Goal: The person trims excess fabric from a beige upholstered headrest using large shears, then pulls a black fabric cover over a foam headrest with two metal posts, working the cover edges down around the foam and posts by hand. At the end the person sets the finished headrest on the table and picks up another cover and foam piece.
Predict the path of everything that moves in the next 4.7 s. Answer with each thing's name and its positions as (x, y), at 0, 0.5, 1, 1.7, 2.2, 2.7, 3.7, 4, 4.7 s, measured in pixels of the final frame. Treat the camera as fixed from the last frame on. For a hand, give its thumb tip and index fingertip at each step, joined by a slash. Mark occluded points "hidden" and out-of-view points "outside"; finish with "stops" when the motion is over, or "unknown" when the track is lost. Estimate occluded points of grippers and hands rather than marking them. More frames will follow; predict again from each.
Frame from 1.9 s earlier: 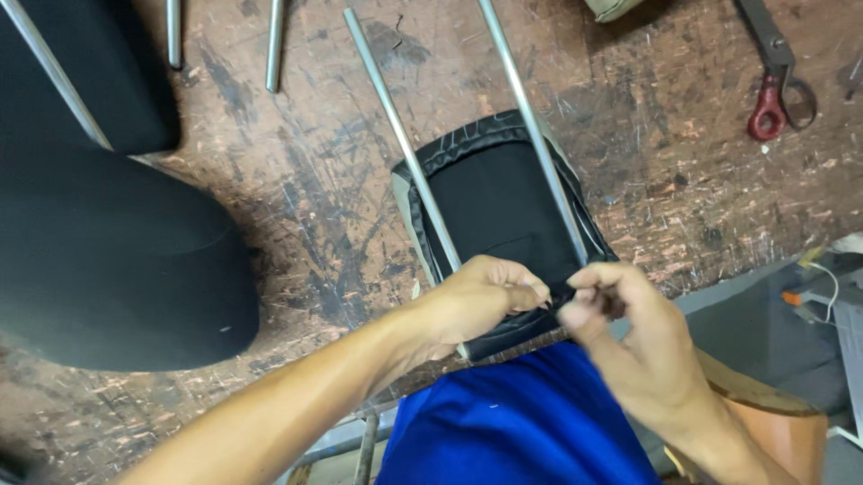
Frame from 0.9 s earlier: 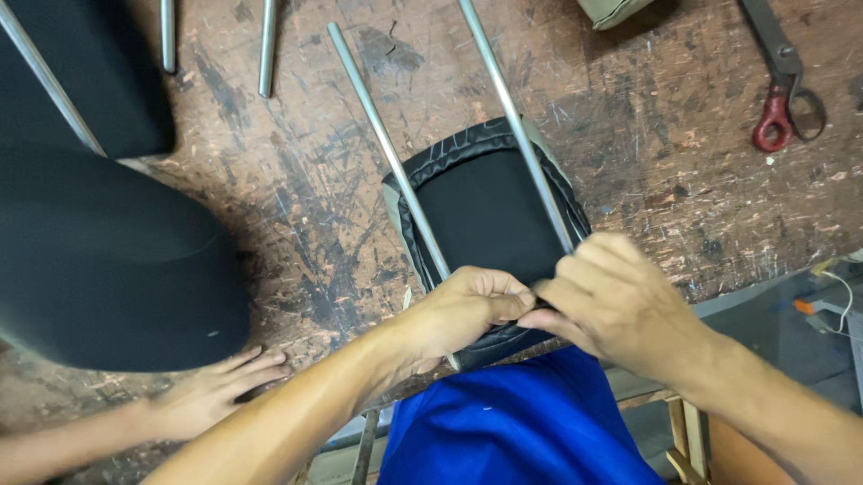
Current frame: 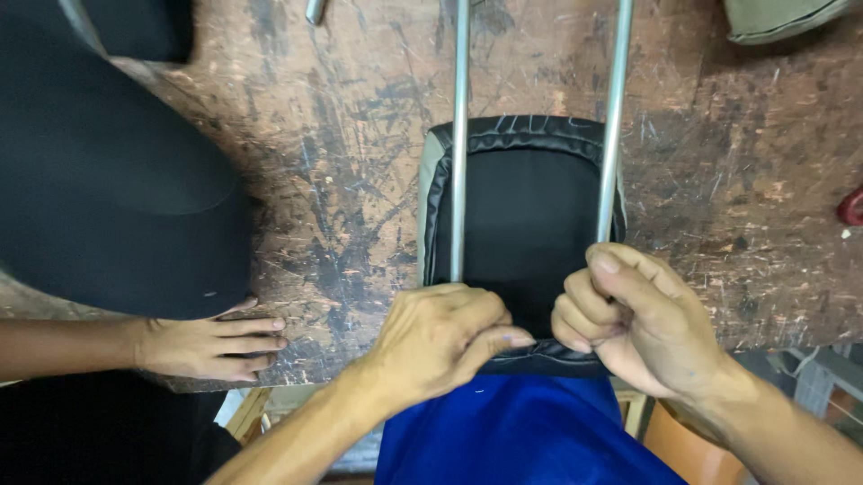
headrest with black and grey cover and two metal posts: (523, 242) (532, 239) (532, 234) (532, 221) (533, 217) (533, 221) (527, 229) (527, 216) (523, 218)
left hand: (527, 341)/(486, 329) (501, 344)/(460, 334) (493, 390)/(482, 330) (505, 335)/(483, 319) (539, 336)/(461, 339) (493, 292)/(462, 326) (513, 346)/(511, 337) (532, 332)/(496, 312) (473, 261)/(472, 246)
right hand: (604, 258)/(622, 297) (639, 288)/(672, 324) (593, 370)/(598, 336) (525, 351)/(538, 322) (544, 342)/(559, 312) (588, 346)/(638, 355) (587, 299)/(625, 328) (594, 261)/(614, 301) (562, 269)/(550, 295)

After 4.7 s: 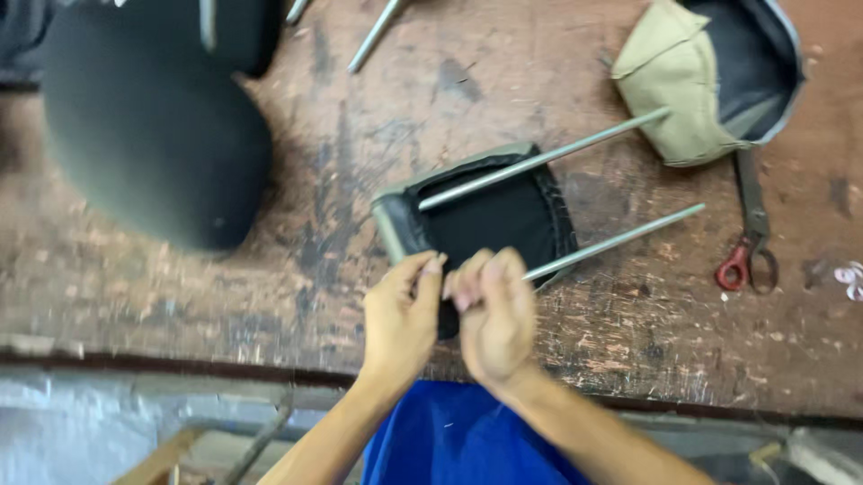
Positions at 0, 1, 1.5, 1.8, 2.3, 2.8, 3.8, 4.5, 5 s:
headrest with black and grey cover and two metal posts: (475, 232) (440, 251) (428, 254) (433, 252) (434, 253) (434, 246) (481, 309) (502, 311) (500, 307)
left hand: (433, 265)/(435, 257) (401, 223)/(400, 220) (403, 226)/(402, 220) (404, 228)/(397, 218) (388, 221)/(386, 208) (404, 229)/(384, 218) (483, 386)/(466, 369) (514, 389)/(459, 393) (518, 412)/(506, 401)
right hand: (495, 265)/(485, 290) (461, 297)/(454, 275) (417, 217)/(409, 205) (401, 207)/(394, 199) (389, 196)/(387, 185) (436, 259)/(431, 270) (546, 360)/(548, 396) (613, 358)/(615, 393) (581, 365)/(582, 393)

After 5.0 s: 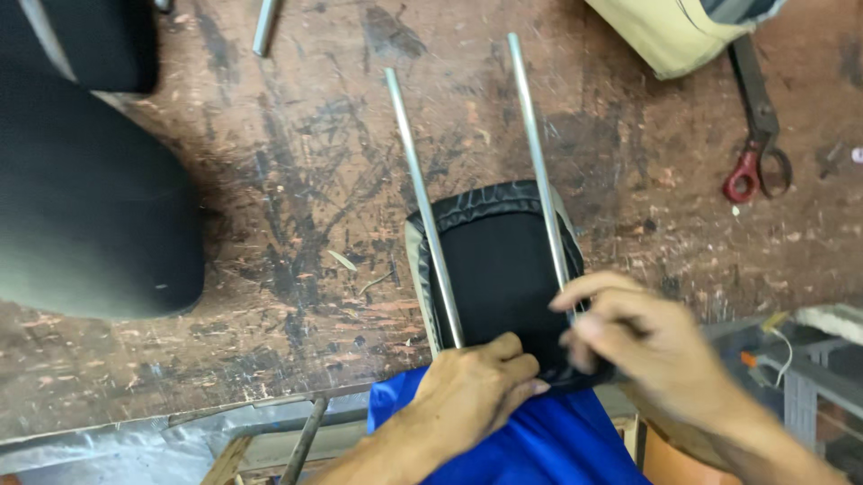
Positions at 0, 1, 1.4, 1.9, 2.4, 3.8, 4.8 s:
headrest with black and grey cover and two metal posts: (499, 283) (495, 285) (495, 284) (497, 284) (481, 269) (417, 284) (417, 281)
left hand: (543, 389)/(527, 379) (533, 399)/(498, 371) (510, 382)/(475, 378) (486, 381)/(489, 398) (506, 356)/(505, 336) (369, 331)/(361, 326) (375, 333)/(366, 328)
right hand: (599, 327)/(605, 354) (576, 332)/(589, 369) (549, 320)/(579, 348) (545, 348)/(578, 365) (544, 342)/(574, 354) (372, 309)/(351, 318) (381, 304)/(363, 315)

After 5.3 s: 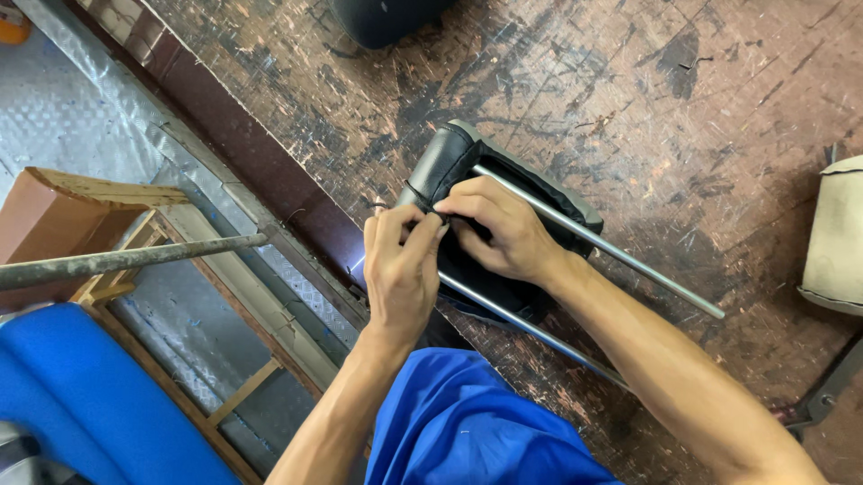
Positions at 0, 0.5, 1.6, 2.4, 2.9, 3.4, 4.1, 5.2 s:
left hand: (438, 232)/(440, 219) (441, 228)/(439, 217) (440, 218)/(434, 209) (439, 220)/(437, 216) (439, 220)/(437, 216) (442, 220)/(439, 214) (444, 220)/(440, 215) (435, 207)/(431, 198)
right hand: (458, 225)/(445, 202) (455, 215)/(454, 206) (449, 215)/(455, 205) (443, 231)/(452, 219) (448, 229)/(454, 219) (451, 226)/(462, 218) (453, 231)/(456, 224) (452, 245)/(456, 240)

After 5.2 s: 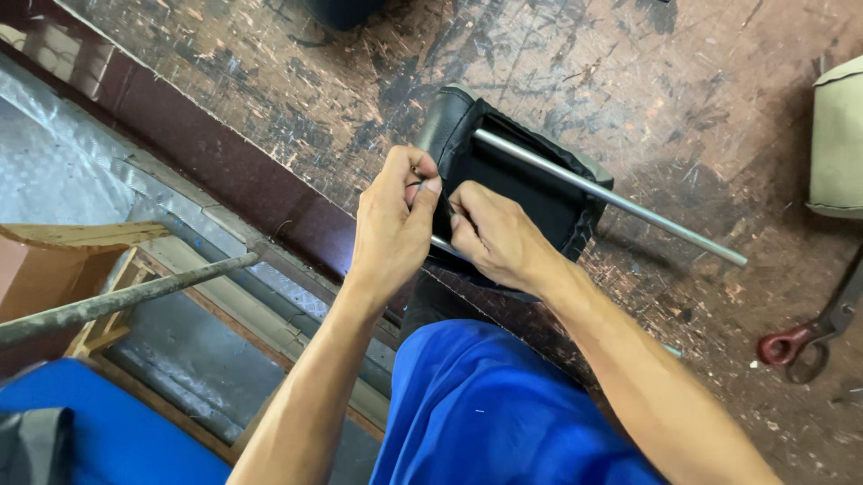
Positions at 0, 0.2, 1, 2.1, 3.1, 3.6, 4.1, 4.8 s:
headrest with black and grey cover and two metal posts: (510, 197) (511, 196) (503, 202) (550, 214) (544, 220) (551, 217) stops
left hand: (434, 178)/(429, 170) (428, 180)/(422, 169) (384, 208)/(376, 177) (521, 294)/(514, 296) (527, 267)/(515, 261) (543, 245)/(529, 241) (502, 298)/(522, 280) (509, 313)/(516, 261)
right hand: (457, 216)/(461, 211) (456, 204)/(452, 205) (544, 269)/(566, 259) (578, 265)/(581, 262) (520, 319)/(530, 320) (471, 384)/(475, 395) (521, 316)/(540, 301) (549, 287)/(552, 279)

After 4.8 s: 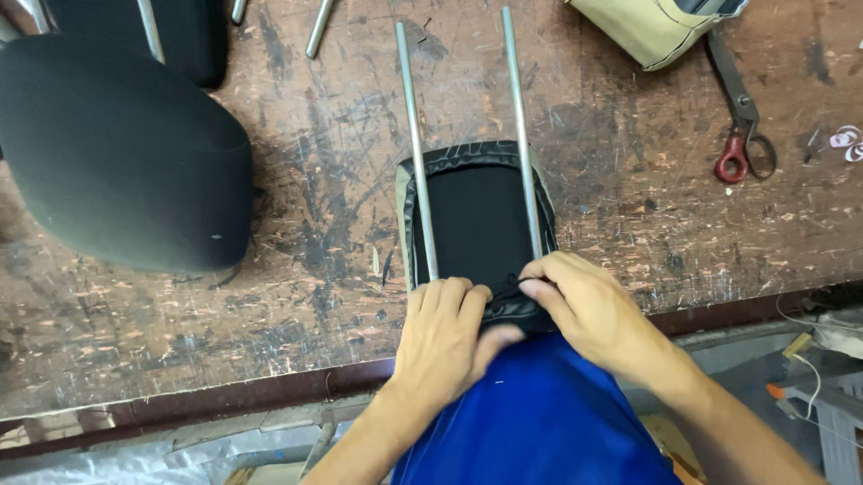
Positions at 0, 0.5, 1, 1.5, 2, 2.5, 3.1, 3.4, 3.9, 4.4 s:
left hand: (518, 334)/(488, 293) (532, 336)/(498, 304) (516, 328)/(488, 298) (530, 332)/(493, 306) (531, 326)/(494, 282) (536, 325)/(500, 297) (526, 329)/(499, 298) (532, 322)/(510, 290) (529, 326)/(511, 290) (529, 323)/(501, 306)
right hand: (528, 287)/(525, 277) (518, 300)/(510, 296) (517, 324)/(520, 319) (522, 294)/(510, 288) (522, 286)/(520, 283) (557, 302)/(528, 295) (543, 325)/(510, 289) (550, 320)/(528, 288) (530, 300)/(523, 290) (546, 326)/(516, 290)

